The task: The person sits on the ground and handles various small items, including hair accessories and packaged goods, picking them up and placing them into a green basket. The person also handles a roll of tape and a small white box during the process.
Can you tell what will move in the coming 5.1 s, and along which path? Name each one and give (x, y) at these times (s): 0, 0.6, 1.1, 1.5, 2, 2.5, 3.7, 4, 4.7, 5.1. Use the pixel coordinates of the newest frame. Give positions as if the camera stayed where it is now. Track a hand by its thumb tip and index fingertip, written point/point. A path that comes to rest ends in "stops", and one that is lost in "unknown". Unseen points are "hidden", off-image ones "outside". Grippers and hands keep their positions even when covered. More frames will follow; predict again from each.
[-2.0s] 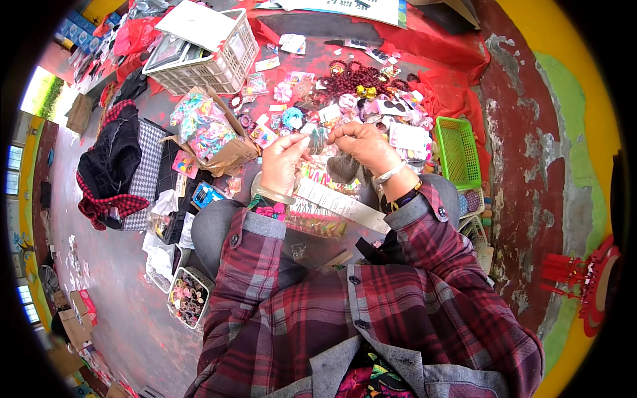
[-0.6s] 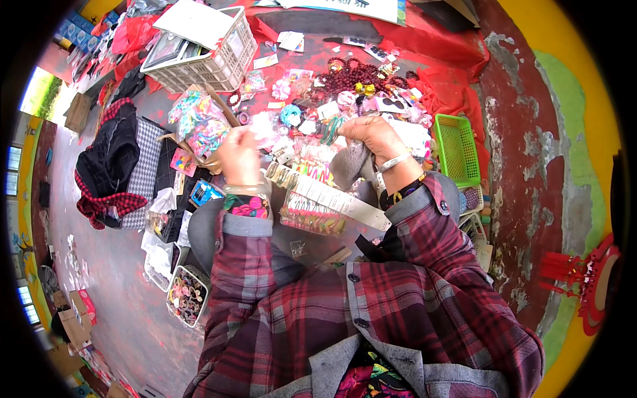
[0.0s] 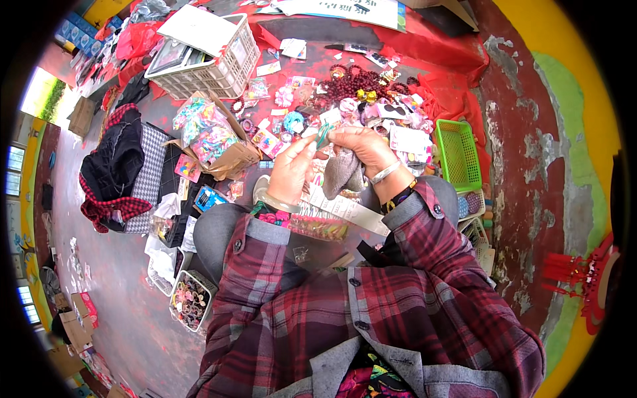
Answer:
gray cloth rag: (340, 171) (306, 153) (345, 146) (327, 144) (307, 162) (336, 151) (435, 249) (427, 230) (421, 127) (317, 161)
teal hair clips: (323, 135) (323, 139) (323, 142) hidden hidden hidden (432, 230) hidden hidden hidden
left hand: (311, 146)/(316, 137) (313, 148)/(319, 150) (308, 145)/(320, 137) (310, 144)/(311, 143) (287, 139)/(300, 148) (306, 148)/(314, 145) (307, 156)/(314, 172) (306, 162)/(312, 174) (310, 150)/(323, 143) (297, 145)/(327, 141)
right hand: (334, 136)/(329, 138) (313, 152)/(308, 139) (356, 115)/(343, 120) (325, 141)/(322, 128) (318, 166)/(300, 156) (342, 140)/(336, 126) (439, 227)/(437, 232) (433, 204)/(432, 210) (433, 120)/(434, 98) (315, 167)/(317, 148)

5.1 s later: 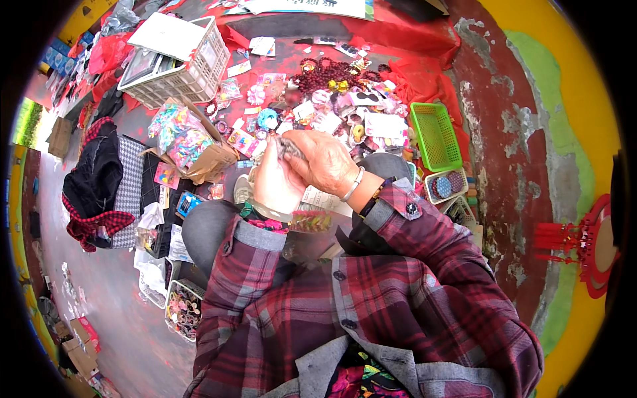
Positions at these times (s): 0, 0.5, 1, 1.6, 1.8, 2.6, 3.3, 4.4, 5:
gray cloth rag: (292, 150) (327, 132) (312, 148) (337, 134) (338, 152) (342, 169) (339, 172) (344, 165) (342, 151)
brown hair clips: (308, 158) (323, 160) (298, 145) (272, 129) (283, 131) (309, 148) (312, 153) (312, 146) (319, 123)
clear plastic wrapper: (308, 158) (323, 160) (298, 145) (272, 129) (283, 131) (309, 146) (310, 153) (300, 150) (166, 181)
left hand: (270, 136)/(300, 130) (317, 159)/(322, 142) (296, 145)/(299, 141) (260, 136)/(261, 137) (272, 136)/(272, 138) (296, 145)/(302, 143) (294, 148)/(303, 139) (288, 143)/(296, 141) (156, 188)/(151, 175)
right hand: (290, 157)/(290, 137) (333, 110)/(326, 117) (314, 140)/(301, 122) (338, 120)/(337, 106) (336, 128)/(329, 127) (323, 145)/(318, 146) (323, 147)/(319, 151) (322, 142)/(320, 141) (337, 124)/(333, 124)

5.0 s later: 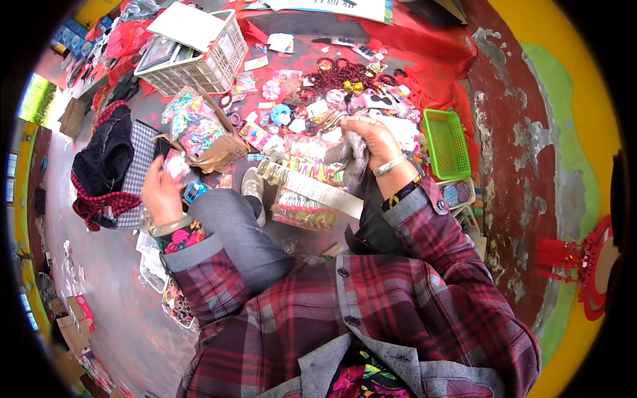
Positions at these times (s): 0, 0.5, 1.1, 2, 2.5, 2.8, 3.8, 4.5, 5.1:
gray cloth rag: (350, 149) (322, 157) (285, 167) (332, 145) (312, 168) (309, 158) (318, 164) (392, 185) (438, 201)
brown hair clips: (329, 120) (292, 153) (300, 157) (311, 164) hidden hidden (293, 153) (293, 155) (418, 121)
left hand: (166, 172)/(162, 159) (271, 140)/(298, 135) (268, 146)/(293, 135) (305, 163)/(316, 154) (293, 159)/(298, 150) (304, 164)/(307, 153) (298, 158)/(298, 150) (280, 156)/(285, 157) (258, 148)/(271, 151)
right hand: (347, 122)/(344, 122) (310, 165)/(305, 155) (289, 165)/(283, 147) (338, 113)/(330, 117) (304, 155)/(300, 141) (310, 154)/(312, 143) (313, 142)/(309, 139) (327, 149)/(318, 137) (428, 132)/(428, 126)

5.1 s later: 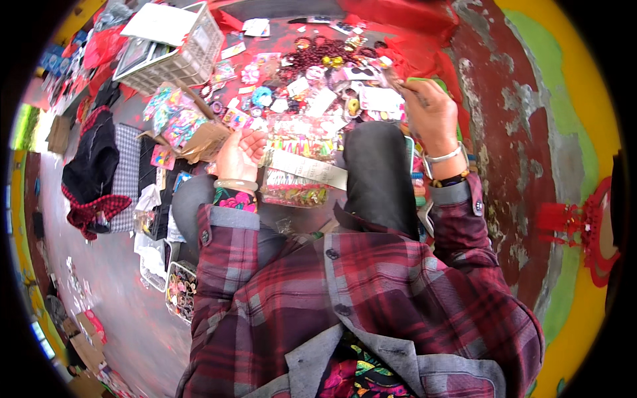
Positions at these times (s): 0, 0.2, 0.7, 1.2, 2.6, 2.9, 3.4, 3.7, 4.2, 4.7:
gray cloth rag: (428, 165) (440, 168) (405, 190) hidden hidden hidden hidden (303, 119) (333, 84) (323, 90)
brown hair clips: (394, 81) (429, 133) hidden hidden hidden hidden hidden hidden hidden hidden
long white packaging strip: (302, 167) (302, 167) (302, 167) (302, 167) (278, 128) (274, 137) (273, 137) (276, 133) (269, 137) (274, 135)
small clear packet of hair clips: hidden hidden hidden hidden (260, 106) (255, 105) (277, 77) (271, 72) (247, 74) (281, 84)
small clear packet of hair clips: hidden hidden hidden hidden (238, 87) (235, 85) (277, 53) (271, 48) (241, 53) (290, 57)
left hand: (236, 130)/(249, 131) (253, 134)/(260, 137) (256, 161)/(258, 164) (256, 158)/(259, 158) (245, 106)/(252, 112) (239, 100)/(248, 99) (275, 112)/(279, 105) (272, 109)/(278, 100) (255, 109)/(260, 100) (274, 115)/(277, 104)
right hand: (406, 91)/(405, 85) (436, 141)/(435, 140) (403, 178)/(407, 175) (412, 183)/(412, 188) (260, 128)/(271, 92) (269, 129)/(271, 118) (278, 102)/(282, 100) (282, 91)/(280, 93) (327, 48)/(323, 54) (293, 90)/(291, 74)

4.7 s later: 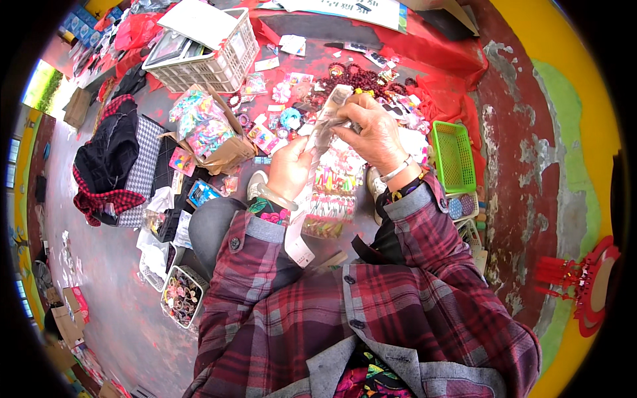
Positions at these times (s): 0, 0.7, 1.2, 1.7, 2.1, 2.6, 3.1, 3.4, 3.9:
gray cloth rag: (366, 136) (352, 145) (367, 125) (353, 127) (342, 130) (355, 131) (396, 118) (391, 125) (391, 130)
long white packaging strip: (311, 171) (316, 174) (311, 174) (314, 177) (310, 177) (313, 182) (315, 182) (284, 161) (199, 167)
small clear packet of hair clips: (326, 121) (325, 124) (344, 110) hidden hidden hidden hidden hidden hidden
small clear packet of hair clips: (339, 96) (325, 93) (318, 96) (324, 103) (327, 120) (340, 115) (419, 76) (409, 81) (404, 87)
left hand: (313, 151)/(317, 140) (319, 142)/(327, 136) (312, 144)/(316, 135) (315, 150)/(322, 140) (313, 148)/(318, 138) (324, 156)/(329, 148) (317, 156)/(324, 150) (235, 128)/(240, 116) (151, 193)/(154, 191)
right hand: (339, 131)/(340, 115) (337, 128)/(337, 123) (363, 111)/(362, 106) (337, 134)/(339, 124) (333, 133)/(338, 124) (347, 127)/(348, 118) (418, 84)/(414, 82) (411, 88)/(409, 84) (406, 91)/(401, 91)

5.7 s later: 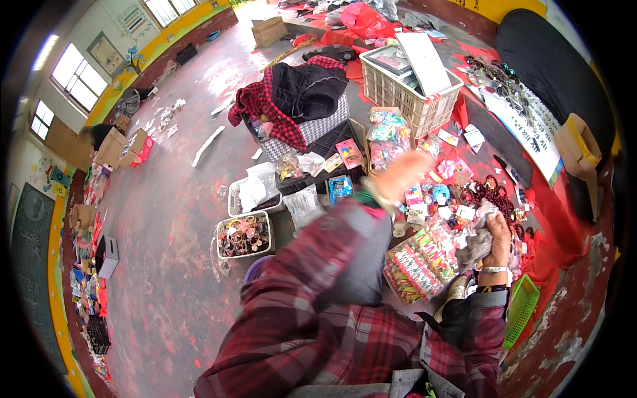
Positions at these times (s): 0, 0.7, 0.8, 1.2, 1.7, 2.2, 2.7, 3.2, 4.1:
gray cloth rag: (475, 244) (469, 259) (466, 256) stops
small clear packet of hair clips: (488, 209) (464, 228) (466, 224) (459, 225) (471, 220) stops
left hand: (424, 181)/(431, 168) (459, 215)/(469, 219) (452, 204)/(467, 215) (452, 205)/(464, 209) (465, 225)/(466, 219) (465, 225)/(468, 219) (459, 226)/(459, 222) (461, 227)/(463, 222) (460, 222)/(459, 223)
right hand: (490, 215)/(489, 209) (475, 233)/(474, 226) (478, 224)/(475, 223) (475, 226)/(470, 224) (483, 222)/(479, 221) (478, 222)/(474, 222) stops

